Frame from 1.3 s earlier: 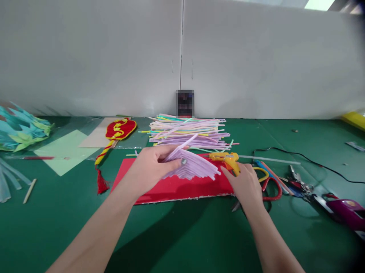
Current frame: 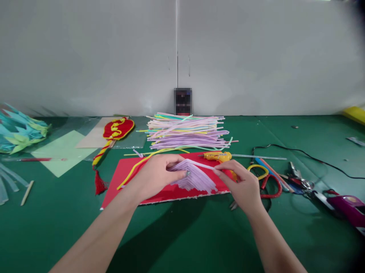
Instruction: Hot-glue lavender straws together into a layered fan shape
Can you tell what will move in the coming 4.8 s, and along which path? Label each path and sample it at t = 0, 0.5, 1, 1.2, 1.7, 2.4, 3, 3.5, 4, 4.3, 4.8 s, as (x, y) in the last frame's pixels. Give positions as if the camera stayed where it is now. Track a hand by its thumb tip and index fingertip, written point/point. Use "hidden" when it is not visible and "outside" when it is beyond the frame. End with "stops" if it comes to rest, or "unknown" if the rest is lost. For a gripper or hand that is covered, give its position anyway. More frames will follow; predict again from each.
lavender straw fan: (192, 175) (191, 171) (191, 170) (191, 169) (189, 168) (186, 169) stops
left hand: (188, 172)/(189, 172) (188, 167)/(188, 165) (187, 165)/(187, 163) (186, 166)/(187, 163) (186, 163)/(185, 162) (183, 159)/(183, 154) (179, 158)/(180, 155) stops
right hand: (217, 171)/(216, 170) (216, 171)/(214, 171) (215, 173)/(213, 173) (214, 174)/(213, 173) (214, 174)/(210, 170) (213, 171)/(210, 166) stops

